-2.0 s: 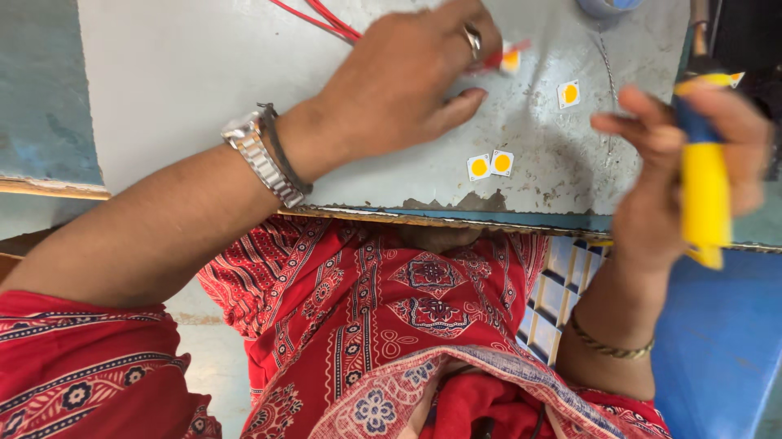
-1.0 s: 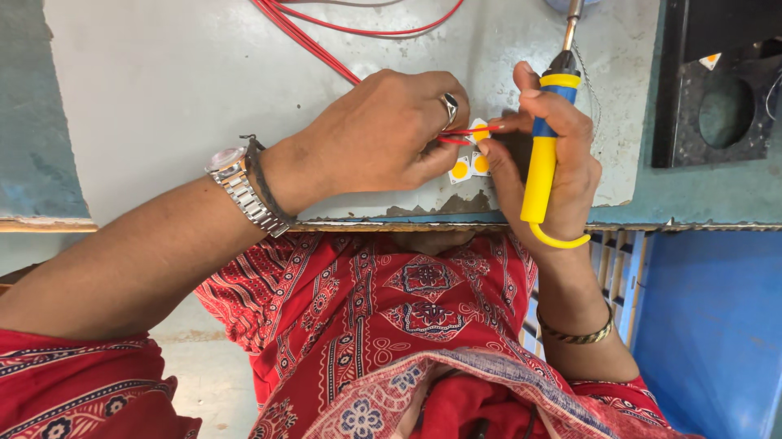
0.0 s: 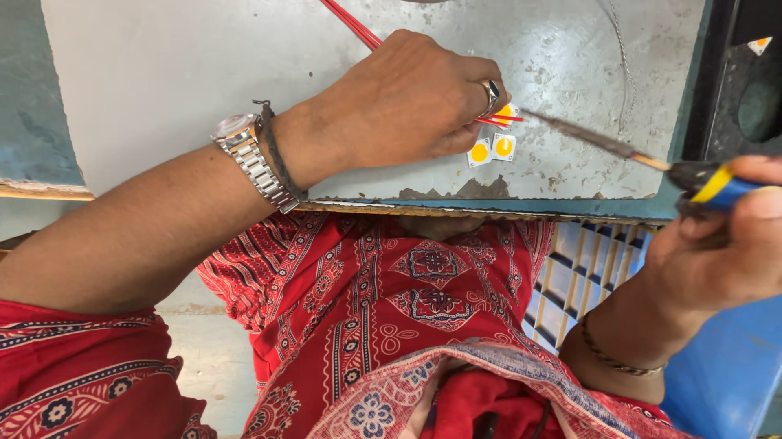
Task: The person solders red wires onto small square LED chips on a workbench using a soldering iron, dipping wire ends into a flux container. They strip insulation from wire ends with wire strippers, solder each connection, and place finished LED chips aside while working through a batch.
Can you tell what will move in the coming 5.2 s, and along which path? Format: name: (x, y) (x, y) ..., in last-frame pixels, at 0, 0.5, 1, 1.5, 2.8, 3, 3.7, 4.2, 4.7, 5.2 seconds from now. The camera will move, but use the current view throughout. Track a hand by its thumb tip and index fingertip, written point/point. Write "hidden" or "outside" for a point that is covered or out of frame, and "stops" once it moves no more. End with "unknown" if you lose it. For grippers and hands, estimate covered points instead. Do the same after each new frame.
yellow and blue soldering iron: (703, 182) (665, 178) (660, 179) (659, 176) (751, 189) (700, 151) (551, 110) (562, 92) (575, 117) (701, 188)
bunch of red wires: (367, 38) (371, 40) (374, 43) (375, 44) (326, 7) outside (303, 90) (312, 96) (337, 101) (335, 109)
square white and yellow LED chip: (505, 113) (507, 113) (509, 116) (512, 114) outside hidden hidden hidden hidden hidden
square white and yellow LED chip: (480, 152) (480, 152) (480, 152) (480, 152) (480, 152) (480, 152) (480, 152) (490, 139) (488, 157) (482, 158)
left hand: (471, 134)/(469, 111) (468, 129)/(465, 111) (473, 128)/(463, 115) (473, 126)/(456, 115) (480, 38)/(473, 26) outside (432, 149)/(427, 138) (438, 163)/(432, 149) (455, 179)/(459, 159) (456, 179)/(459, 156)
right hand: (772, 208)/(729, 196) (723, 182)/(703, 169) (713, 181)/(696, 174) (712, 176)/(698, 172) outside (677, 206)/(703, 166) (496, 158)/(522, 134) (478, 154)/(526, 117) (495, 165)/(548, 139) (686, 241)/(726, 201)

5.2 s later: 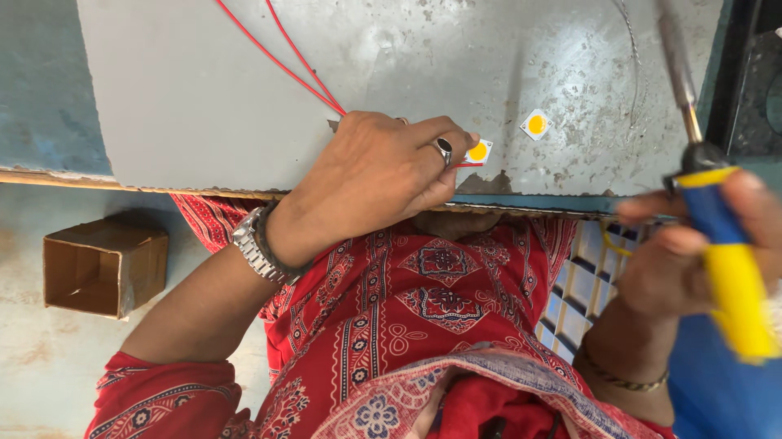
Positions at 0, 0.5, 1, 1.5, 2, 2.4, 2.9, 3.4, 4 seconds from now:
yellow and blue soldering iron: (706, 180) (654, 222) (623, 217) (617, 225) (670, 208) (626, 99) (557, 101) (546, 117) (607, 263)
bunch of red wires: (332, 104) (337, 103) (333, 107) (332, 108) (329, 107) (276, 87) (301, 101) stops
square white and yellow LED chip: (478, 151) (480, 151) (475, 155) (474, 156) (474, 155) (456, 31) stops
square white and yellow LED chip: (536, 124) (536, 124) (536, 124) (536, 124) (536, 124) (536, 124) (487, 145) (479, 153) (469, 155)
left hand: (451, 171)/(454, 148) (450, 170)/(451, 154) (446, 174)/(441, 159) (444, 175)/(443, 161) (446, 169)/(443, 155) (442, 120)/(444, 103) (452, 162)/(446, 152) (450, 175)/(455, 151) (443, 179)/(449, 154)
right hand: (689, 235)/(734, 194) (702, 233)/(697, 214) (655, 216)/(665, 208) (639, 231)/(655, 225) (724, 216)/(744, 183) (558, 144)/(595, 119) (486, 157)/(526, 123) (489, 164)/(519, 139) (585, 316)/(609, 280)

